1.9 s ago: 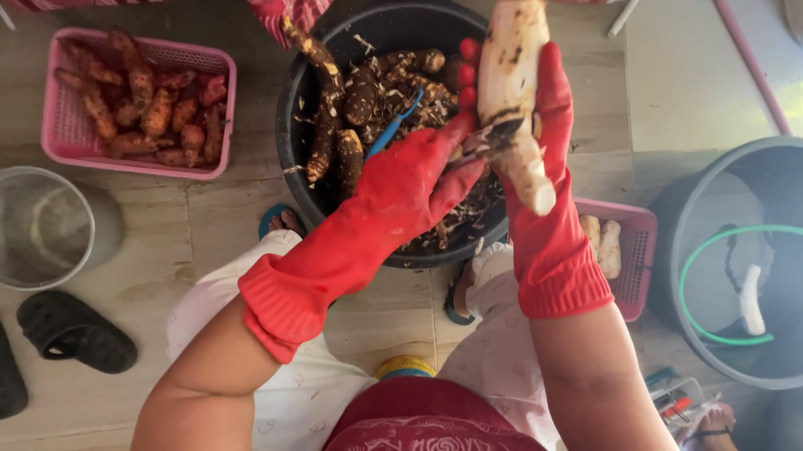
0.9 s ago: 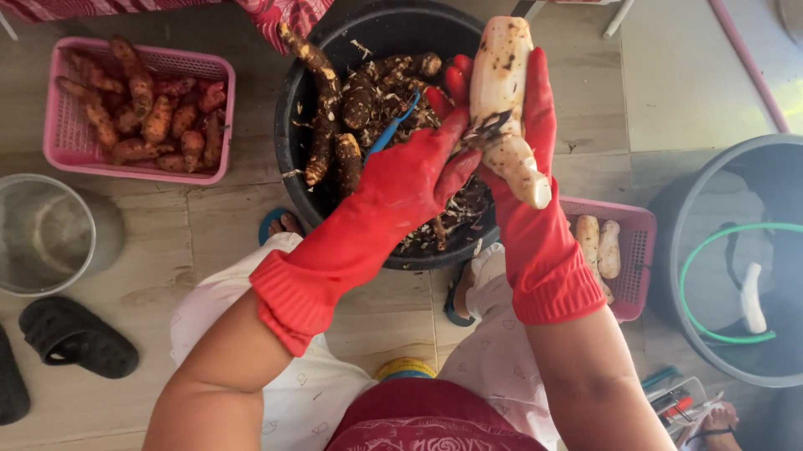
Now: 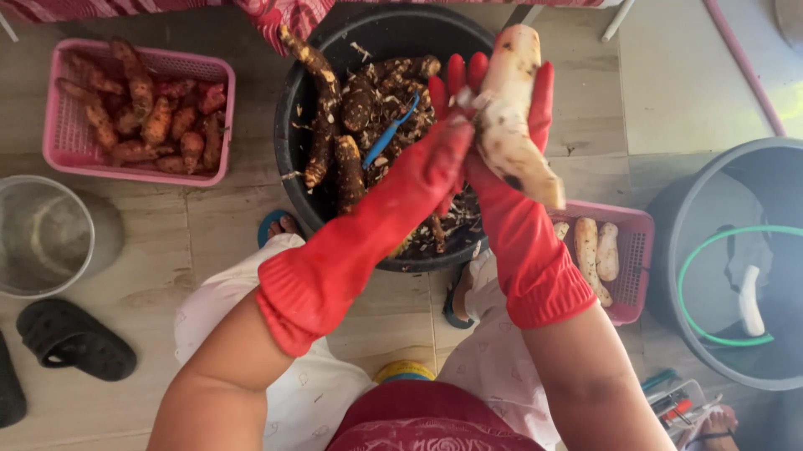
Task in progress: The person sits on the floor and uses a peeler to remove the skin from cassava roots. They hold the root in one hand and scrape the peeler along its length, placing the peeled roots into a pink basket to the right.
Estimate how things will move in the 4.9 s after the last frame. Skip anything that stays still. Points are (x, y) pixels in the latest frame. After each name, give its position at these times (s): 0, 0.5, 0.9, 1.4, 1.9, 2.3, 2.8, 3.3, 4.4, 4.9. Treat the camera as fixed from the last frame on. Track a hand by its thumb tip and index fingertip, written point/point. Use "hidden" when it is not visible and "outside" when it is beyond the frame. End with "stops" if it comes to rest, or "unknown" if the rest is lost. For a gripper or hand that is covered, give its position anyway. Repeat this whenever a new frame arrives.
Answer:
large peeled cassava root: (508, 119) (511, 123) (492, 116) (505, 124) (528, 119) (523, 121) (527, 127) (488, 100) (511, 113) (512, 112)
yellow-handled peeler: (462, 119) (479, 133) (454, 126) (484, 166) (486, 178) (487, 155) (497, 141) (431, 180) (457, 196) (469, 200)
left hand: (462, 135)/(482, 140) (478, 153)/(480, 117) (449, 137)/(468, 126) (480, 191)/(480, 124) (465, 191)/(491, 164) (484, 180)/(487, 119) (498, 161)/(495, 123) (474, 164)/(465, 129) (472, 218)/(478, 146) (465, 226)/(494, 147)
right hand: (532, 99)/(540, 58) (487, 137)/(545, 84) (518, 67)/(499, 67) (546, 67)/(540, 75) (576, 68)/(549, 62) (565, 75)/(548, 80) (553, 79)/(551, 101) (567, 76)/(512, 37) (576, 12)/(555, 19) unknown

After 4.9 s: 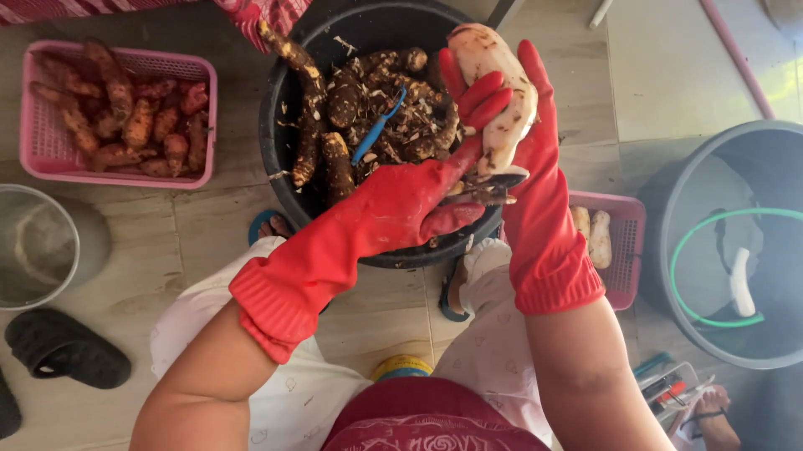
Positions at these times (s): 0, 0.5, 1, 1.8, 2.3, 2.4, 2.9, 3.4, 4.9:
large peeled cassava root: (502, 102) (503, 102) (505, 101) (490, 105) (443, 144) (437, 155) (429, 115) (437, 128) (445, 108)
yellow-handled peeler: (462, 193) (463, 192) (455, 139) (436, 113) (417, 85) (404, 55) (417, 129) (395, 108) (431, 155)
left hand: (458, 219)/(486, 138) (465, 211)/(506, 110) (456, 162)/(471, 150) (438, 140)/(446, 95) (433, 121)/(416, 52) (409, 89)/(417, 46) (425, 160)/(406, 67) (406, 137)/(399, 83) (435, 179)/(418, 115)

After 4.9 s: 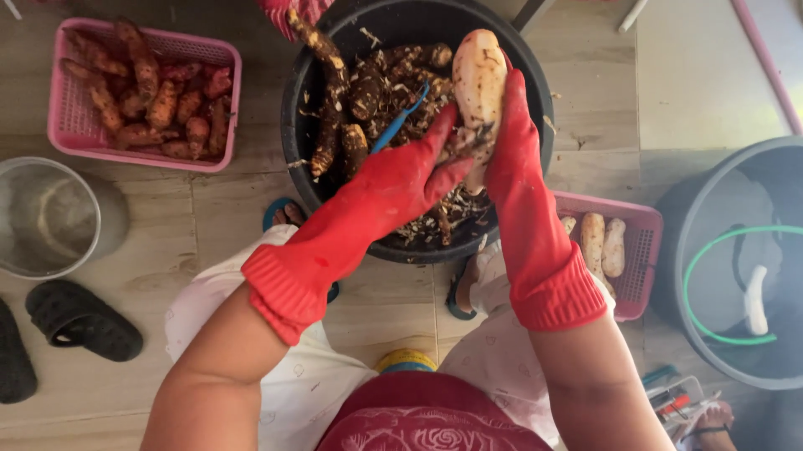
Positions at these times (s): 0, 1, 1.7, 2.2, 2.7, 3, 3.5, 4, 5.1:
large peeled cassava root: (479, 100) (452, 109) (436, 123) (438, 129) (558, 214) (582, 255) (571, 276) (571, 276) hidden
yellow-handled peeler: (457, 148) (426, 115) (405, 93) (379, 76) (367, 168) (353, 197) (363, 183) (372, 190) (475, 125)
left hand: (459, 173)/(447, 106) (433, 129)/(418, 67) (420, 126)/(400, 74) (397, 94)/(382, 66) (385, 163)/(372, 157) (367, 187)/(351, 179) (366, 194)/(360, 184) (373, 193)/(369, 181) (498, 180)/(509, 73)
right hand: (520, 80)/(493, 61) (439, 128)/(462, 69) (430, 161)/(453, 96) (420, 166)/(452, 104) (588, 199)/(578, 193) (555, 224)/(565, 215) (483, 171)/(499, 185) (484, 155)/(482, 170) (457, 150)/(466, 111)

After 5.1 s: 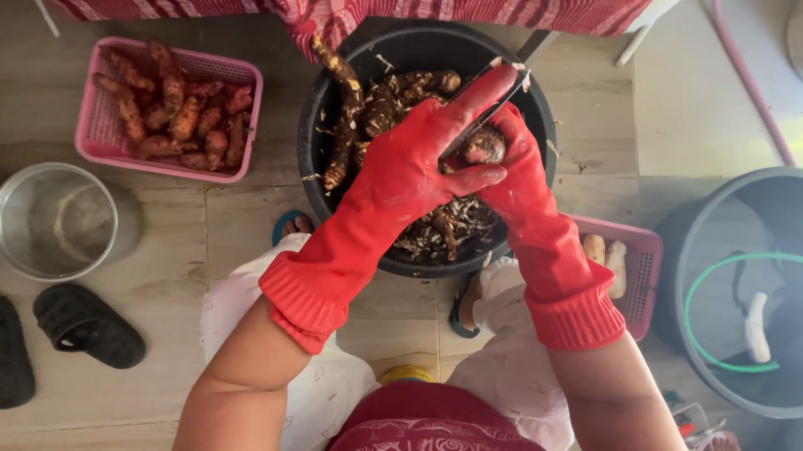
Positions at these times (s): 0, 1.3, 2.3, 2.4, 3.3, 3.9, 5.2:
yellow-handled peeler: (470, 129) (481, 131) (477, 146) (475, 146) (442, 159) hidden hidden
blue peeler: (408, 134) (408, 134) (408, 134) (408, 134) (408, 134) (408, 135) (400, 159)
short brown cassava root: (484, 145) (531, 106) (504, 135) (503, 135) (512, 133) (516, 122) (441, 208)
left hand: (494, 182)/(501, 81) (477, 166)/(485, 109) (493, 190)/(486, 99) (495, 185)/(487, 105) (448, 184)/(445, 133) (400, 160)/(390, 146) (396, 193)/(386, 199)
right hand: (455, 155)/(463, 119) (498, 119)/(510, 89) (509, 113)/(486, 113) (511, 117)/(494, 111) (529, 116)/(513, 119) (511, 119)/(503, 117) (424, 251)/(447, 196)

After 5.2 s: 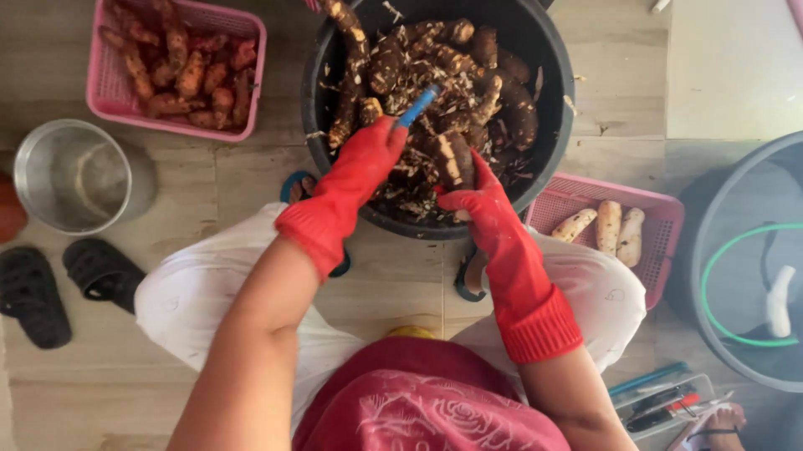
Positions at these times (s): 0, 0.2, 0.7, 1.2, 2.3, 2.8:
blue peeler: (413, 110) (447, 173) (429, 144) (410, 126) (407, 125) (409, 143)
short brown cassava root: (453, 163) (448, 154) (447, 165) (437, 172) (437, 167) (440, 161)
left hand: (408, 147)/(398, 154) (427, 181)/(409, 182) (416, 174)/(403, 176) (399, 153)/(387, 162) (405, 160)/(394, 169) (414, 158)/(408, 158)
right hand: (435, 208)/(461, 151) (431, 202)/(454, 150) (437, 202)/(447, 158) (427, 205)/(445, 156) (425, 200)/(449, 153) (425, 186)/(451, 155)

